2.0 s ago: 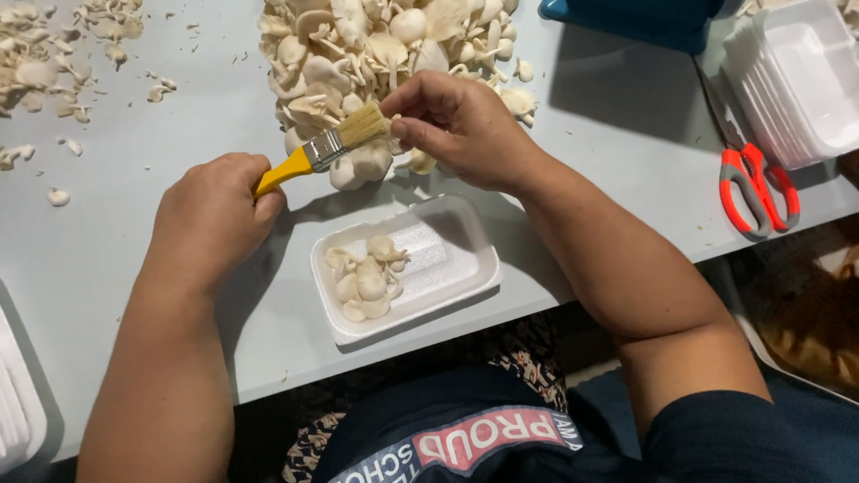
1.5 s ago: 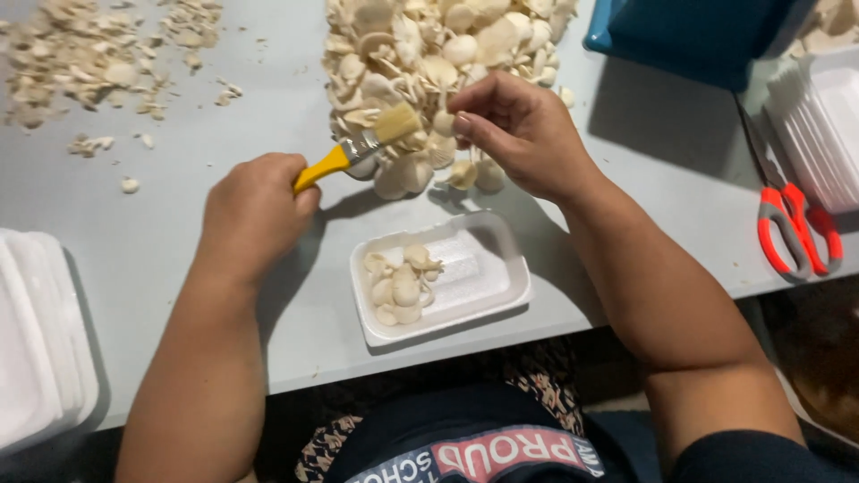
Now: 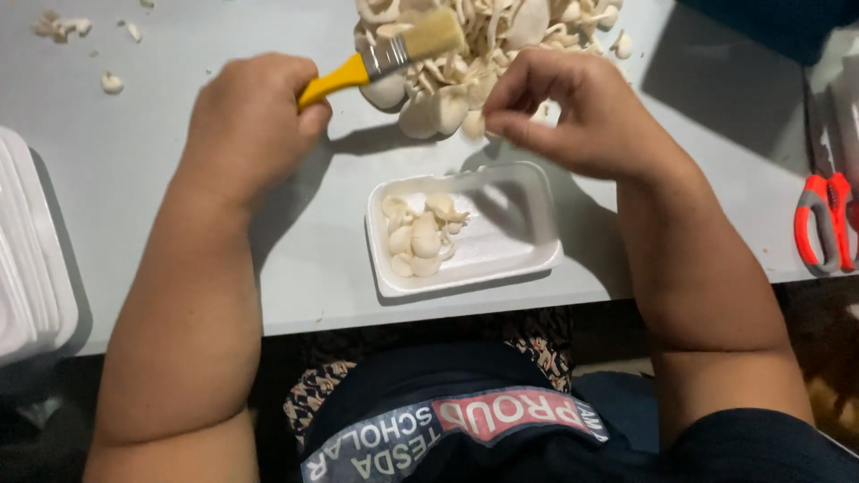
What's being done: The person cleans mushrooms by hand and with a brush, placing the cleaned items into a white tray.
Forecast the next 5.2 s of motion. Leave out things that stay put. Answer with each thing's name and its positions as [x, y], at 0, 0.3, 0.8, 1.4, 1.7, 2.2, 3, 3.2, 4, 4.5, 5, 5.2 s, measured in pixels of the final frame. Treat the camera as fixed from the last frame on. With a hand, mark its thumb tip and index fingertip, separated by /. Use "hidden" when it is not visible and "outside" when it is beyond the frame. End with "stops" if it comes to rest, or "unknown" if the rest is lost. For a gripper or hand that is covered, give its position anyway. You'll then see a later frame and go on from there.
yellow-handled paintbrush: [380, 60] [388, 70] [374, 63] [383, 77] [384, 79] [388, 88] [412, 112] [410, 108] [396, 91] [402, 89] [395, 83] [415, 103]
small white oyster mushroom: [474, 125] [424, 233] [406, 233] stops
tiny white oyster mushroom: hidden hidden hidden hidden hidden [594, 35] [491, 96] [492, 94] [502, 51] [494, 69] [488, 76] [492, 81]
left hand: [311, 113]/[297, 120] [311, 118]/[295, 126] [299, 116]/[284, 126] [311, 122]/[296, 134] [313, 124]/[302, 139] [318, 128]/[309, 137] [344, 139]/[328, 144] [342, 138]/[329, 146] [328, 129]/[321, 136] [333, 129]/[321, 138] [325, 123]/[312, 132] [344, 133]/[334, 139]
right hand: [486, 127]/[492, 116] [425, 227]/[421, 220] [488, 124]/[482, 127] [614, 61]/[609, 34] [596, 69]/[583, 44] [604, 36]/[606, 28] [488, 102]/[479, 84] [486, 111]/[471, 75] [518, 64]/[521, 46] [517, 77]/[510, 70] [505, 82]/[508, 65] [502, 85]/[504, 77]

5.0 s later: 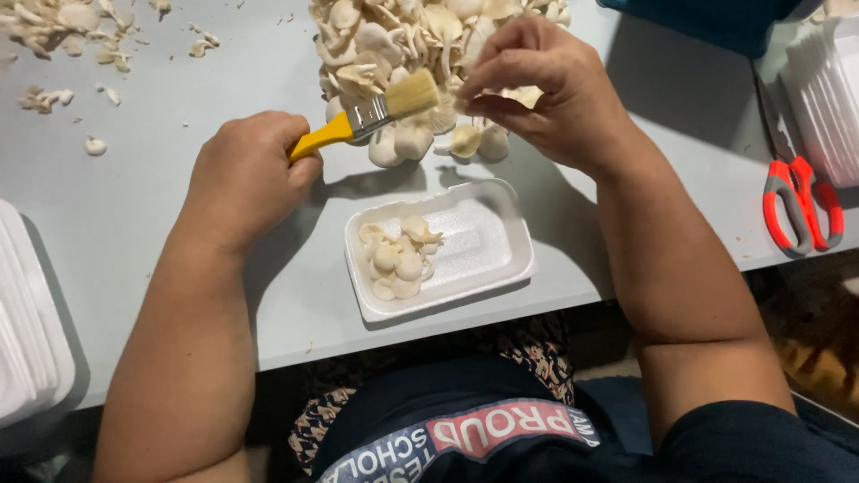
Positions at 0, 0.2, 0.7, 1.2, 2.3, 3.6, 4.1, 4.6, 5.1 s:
yellow-handled paintbrush: [364, 118] [385, 134] [351, 108] [346, 102] [390, 117] [357, 137] [362, 142] [380, 121] [383, 132]
tiny white oyster mushroom: [450, 103] [453, 108] [416, 214] [402, 219] [386, 228] stops
round-capped white oyster mushroom: hidden hidden hidden hidden hidden hidden hidden [467, 94] [451, 109]
left hand: [301, 162]/[290, 172] [321, 169]/[312, 175] [299, 155]/[283, 167] [291, 154]/[274, 162] [333, 156]/[322, 151] [317, 163]/[294, 179] [316, 170]/[304, 178] [330, 154]/[312, 156] [322, 162]/[316, 164]
right hand: [462, 110]/[462, 94] [460, 112]/[460, 105] [437, 203]/[433, 202] [409, 224]/[399, 214] [488, 101]/[486, 103] [542, 86]/[542, 78] [522, 90]/[531, 86] [480, 107]/[481, 88] [461, 122]/[461, 103]

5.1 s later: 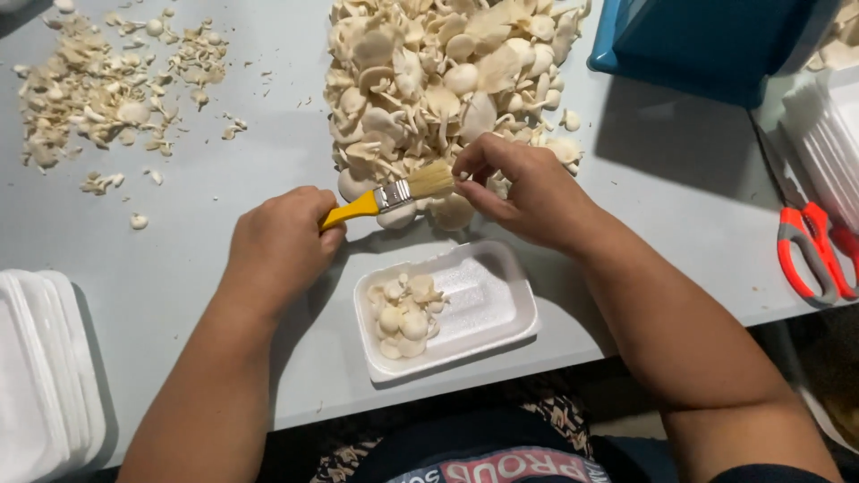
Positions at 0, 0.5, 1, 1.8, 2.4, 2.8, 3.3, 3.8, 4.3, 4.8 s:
yellow-handled paintbrush: [389, 197] [380, 189] [384, 199] [391, 198] [378, 191] [379, 195] [387, 197] [394, 201] [346, 162] [360, 171]
round-capped white oyster mushroom: [450, 177] [456, 168] [450, 175] [449, 174] [463, 158] [461, 160] [457, 168] [455, 181] [405, 259] [382, 300]
left hand: [333, 227]/[328, 230] [327, 222]/[323, 223] [330, 231]/[325, 234] [333, 233]/[332, 238] [320, 228]/[311, 238] [325, 230]/[318, 236] [328, 232]/[325, 238] [331, 232]/[322, 234] [292, 207]/[278, 214] [298, 213]/[283, 223]
right hand: [459, 188]/[459, 171] [476, 177]/[473, 159] [470, 179]/[470, 168] [461, 184]/[462, 172] [483, 163]/[487, 152] [480, 165]/[482, 153] [474, 171]/[475, 155] [466, 187]/[467, 172] [426, 255]/[419, 254] [388, 304]/[394, 296]

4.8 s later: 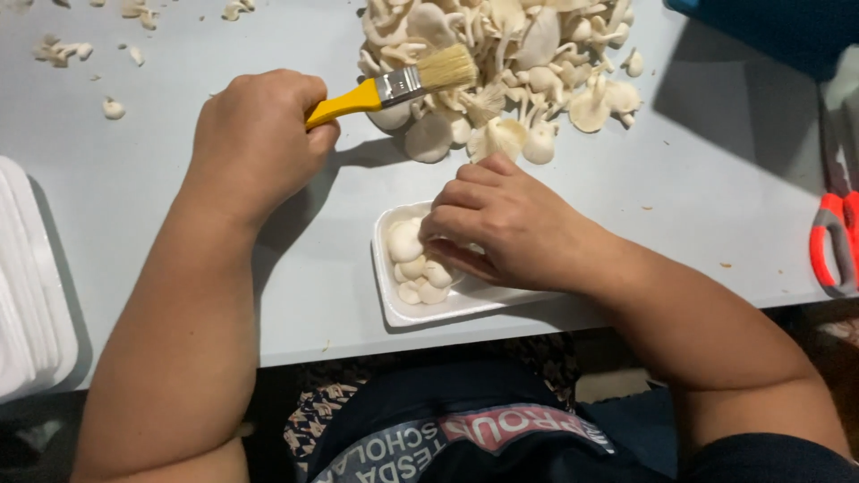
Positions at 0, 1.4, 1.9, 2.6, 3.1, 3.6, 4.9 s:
yellow-handled paintbrush: [395, 87] [411, 110] [427, 115] [416, 107] [412, 121] [413, 121] [428, 121]
thin-stemmed cream oyster mushroom: hidden [527, 92] [519, 100] [455, 226] [447, 231] stops
left hand: [316, 129]/[298, 138] [341, 146]/[330, 149] [353, 147]/[343, 151] [339, 144]/[325, 155] [337, 150]/[323, 163] [341, 152]/[328, 161] [351, 150]/[347, 155]
right hand: [423, 245]/[431, 237] [548, 90]/[556, 80] [528, 107]/[541, 94] [468, 227]/[472, 224] [596, 77]/[592, 75] [564, 60]/[566, 52] [548, 103]/[544, 86]

